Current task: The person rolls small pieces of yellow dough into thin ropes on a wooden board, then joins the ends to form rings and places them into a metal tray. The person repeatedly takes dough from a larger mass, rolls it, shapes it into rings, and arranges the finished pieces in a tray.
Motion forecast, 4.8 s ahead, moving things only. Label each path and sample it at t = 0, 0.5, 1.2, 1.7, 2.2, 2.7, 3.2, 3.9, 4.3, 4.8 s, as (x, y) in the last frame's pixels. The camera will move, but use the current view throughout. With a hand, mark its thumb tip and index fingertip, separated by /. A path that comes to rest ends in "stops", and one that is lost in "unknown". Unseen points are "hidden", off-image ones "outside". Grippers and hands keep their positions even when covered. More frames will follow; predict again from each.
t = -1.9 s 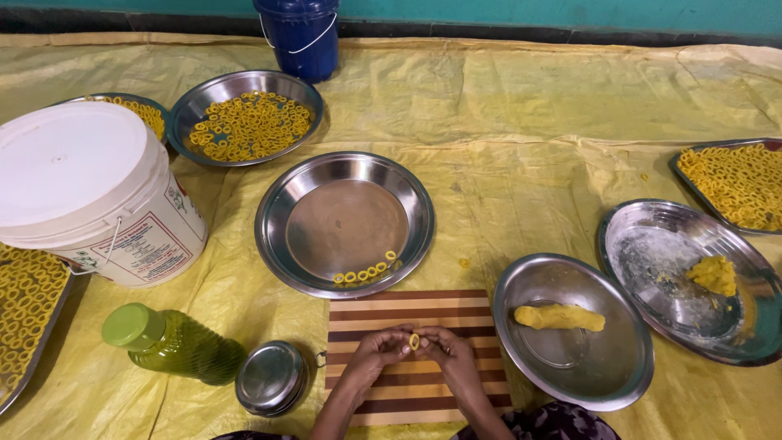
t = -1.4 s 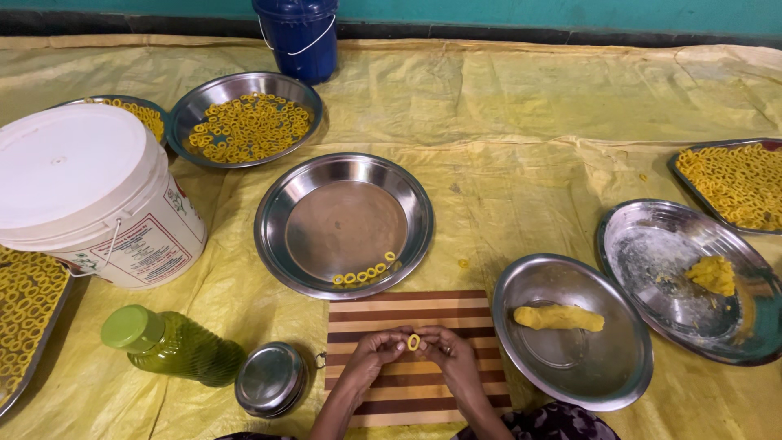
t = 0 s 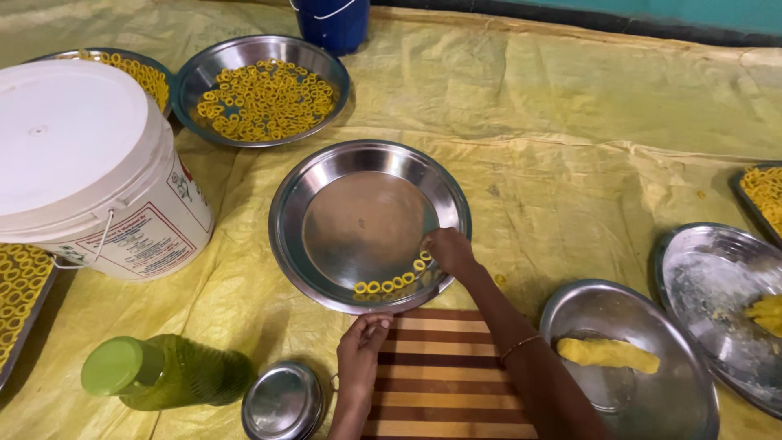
round steel container lid: (281, 401) (281, 401) (281, 401) (281, 401) (281, 401) (281, 401) (281, 401) (276, 405) (271, 406) (235, 415)
left hand: (384, 323)/(391, 320) (384, 322)/(392, 319) (384, 321)/(392, 319) (384, 318)/(392, 318) (384, 321)/(392, 319) (383, 320)/(391, 319) (379, 318)/(384, 317) (325, 389)/(255, 352) (316, 398)/(256, 359) (257, 412)/(212, 342)
right hand: (431, 249)/(423, 248) (430, 253)/(425, 249) (432, 262)/(418, 257) (427, 265)/(416, 265) (431, 267)/(420, 254) (434, 265)/(417, 262) (435, 307)/(418, 296) (484, 428)/(475, 417) (485, 437)/(478, 424) outside/(286, 422)

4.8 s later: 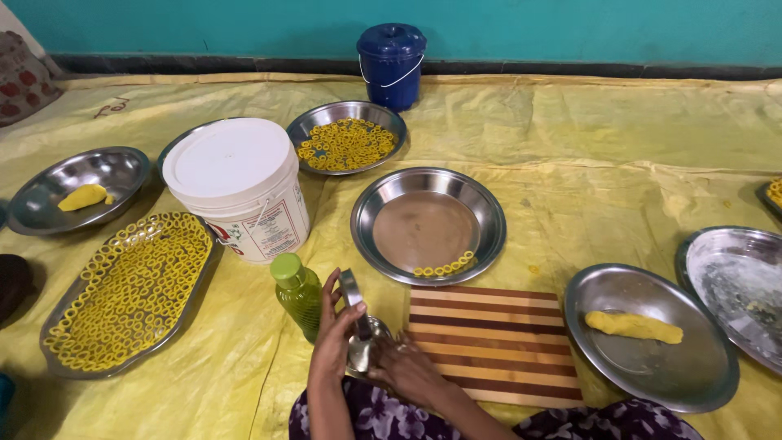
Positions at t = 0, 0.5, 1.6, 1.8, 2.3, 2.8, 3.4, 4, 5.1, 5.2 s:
round steel container lid: (354, 303) (344, 298) (369, 338) (372, 338) stops
left hand: (366, 304)/(334, 272) (353, 303)/(326, 269) (400, 341)/(359, 312) (401, 341)/(360, 312) (414, 339)/(360, 312) (465, 327)/(462, 321) (457, 324)/(456, 320) stops
right hand: (370, 372)/(374, 351) (347, 361)/(357, 339) (526, 339)/(523, 344) (544, 331)/(550, 352) (537, 345)/(537, 344) (540, 338)/(532, 349) (531, 339)/(527, 341) (530, 343)/(527, 342) (614, 331)/(608, 308) (613, 329)/(608, 312)

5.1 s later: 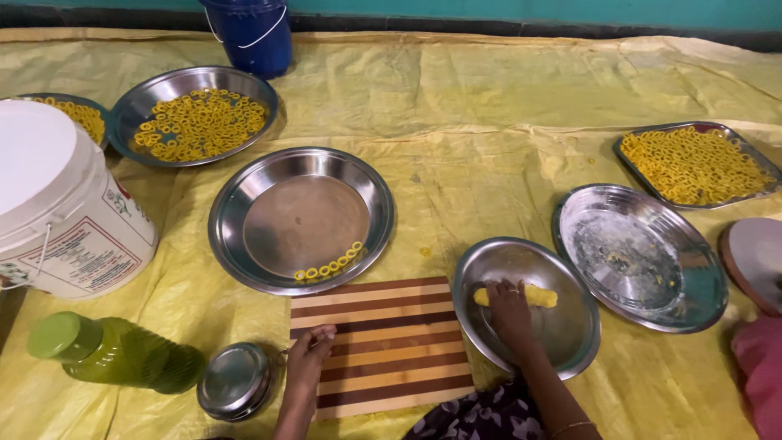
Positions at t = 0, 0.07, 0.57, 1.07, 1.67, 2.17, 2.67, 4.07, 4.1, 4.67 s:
large yellow dough log: (516, 296) (516, 296) (548, 273) (406, 334) (412, 348) (412, 376) (411, 378) (419, 344) (416, 343) (404, 337)
left hand: (330, 334)/(333, 329) (330, 334)/(333, 328) (351, 331)/(351, 321) (413, 392)/(392, 330) (412, 389)/(405, 363) (413, 432)/(427, 394) outside/(421, 412) (425, 404)/(383, 335) (423, 401)/(379, 332) (412, 395)/(365, 330)
right hand: (495, 305)/(489, 283) (494, 303)/(489, 287) (543, 276)/(565, 264) (419, 321)/(417, 299) (413, 298)/(412, 311) (427, 301)/(410, 324) (451, 324)/(401, 308) (426, 294)/(418, 311) (427, 299)/(412, 308) (384, 321)/(389, 337)

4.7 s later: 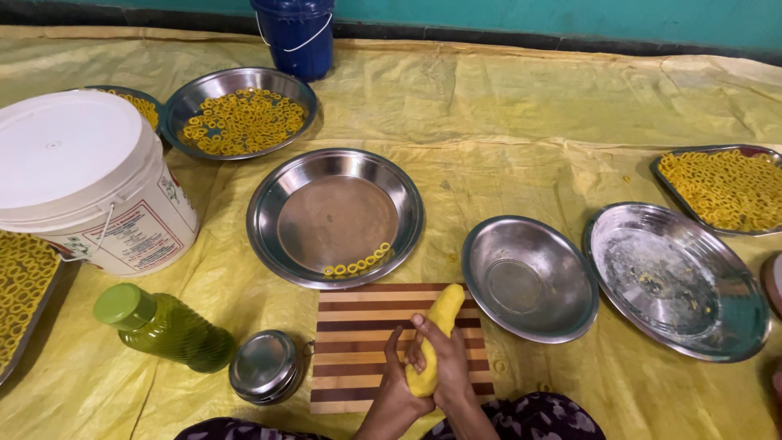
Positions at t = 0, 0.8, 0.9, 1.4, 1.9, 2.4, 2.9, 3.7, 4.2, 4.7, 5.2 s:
large yellow dough log: (434, 340) (433, 357) (433, 350) (437, 362) (432, 328) (436, 337) (423, 348) (435, 334) (434, 340) (442, 339) (448, 347)
left hand: (438, 397)/(394, 330) (440, 403)/(424, 345) (440, 391)/(407, 337) (438, 403)/(406, 337) (426, 380)/(394, 331) (438, 410)/(423, 347) (432, 388)/(423, 358) (447, 405)/(434, 352) (413, 358)/(413, 342) (421, 358)/(388, 333) (422, 368)/(429, 345)
right hand: (416, 321)/(419, 338) (424, 322)/(425, 340) (428, 310)/(423, 329) (432, 325)/(426, 335) (476, 316)/(439, 300) (433, 314)/(426, 327) (452, 339)/(408, 312) (438, 325)/(417, 315) (463, 328)/(440, 297) (427, 315)/(424, 317) (453, 300)/(438, 312)

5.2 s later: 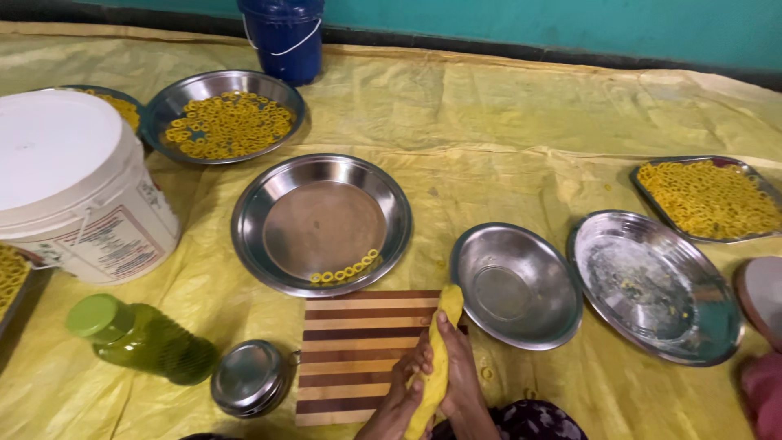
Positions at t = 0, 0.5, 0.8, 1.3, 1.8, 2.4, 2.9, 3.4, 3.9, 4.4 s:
large yellow dough log: (437, 358) (501, 264) (494, 294) stops
left hand: (411, 380)/(418, 355) (365, 347)/(370, 342) (361, 348)/(368, 343) (364, 353)/(371, 350) (421, 398)/(421, 377) outside outside (404, 408)/(397, 405) (361, 363)/(369, 359) (362, 367)/(366, 365)
right hand: (442, 312)/(427, 323) (480, 271)/(507, 253) (520, 278)/(524, 276) (515, 327)/(523, 323) (517, 318)/(523, 309) (516, 313)/(516, 312) (517, 324)/(516, 318) (516, 329)/(516, 317) (523, 325)/(523, 323) (511, 325)/(507, 312)

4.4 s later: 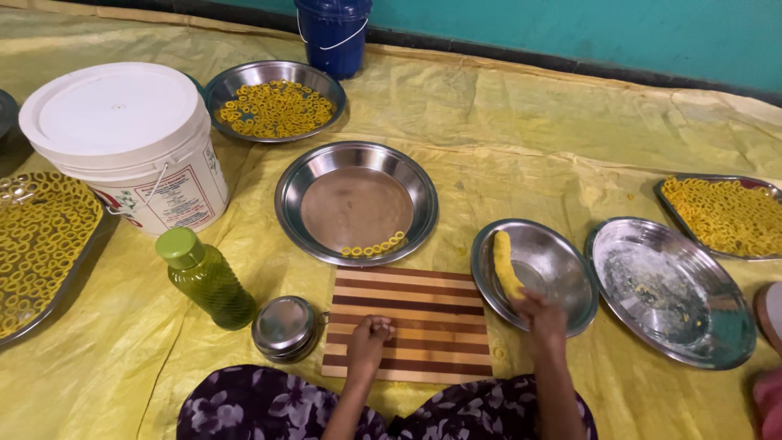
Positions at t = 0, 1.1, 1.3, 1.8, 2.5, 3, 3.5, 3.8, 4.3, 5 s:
left hand: (384, 327)/(388, 325) (375, 323)/(410, 319) (375, 321)/(404, 301) (362, 330)/(396, 325) (364, 331)/(399, 311) (363, 331)/(399, 329) (381, 324)/(405, 312) (365, 319)/(415, 314) (366, 325)/(404, 329) (370, 316)/(429, 317)
right hand: (526, 301)/(523, 289) (405, 298)/(416, 272) (363, 329)/(376, 296) (389, 296)/(411, 264) (376, 323)/(392, 291) (389, 311)/(403, 281) (388, 312)/(402, 284) (398, 302)/(412, 279) (397, 309)/(414, 276) (414, 295)/(434, 267)

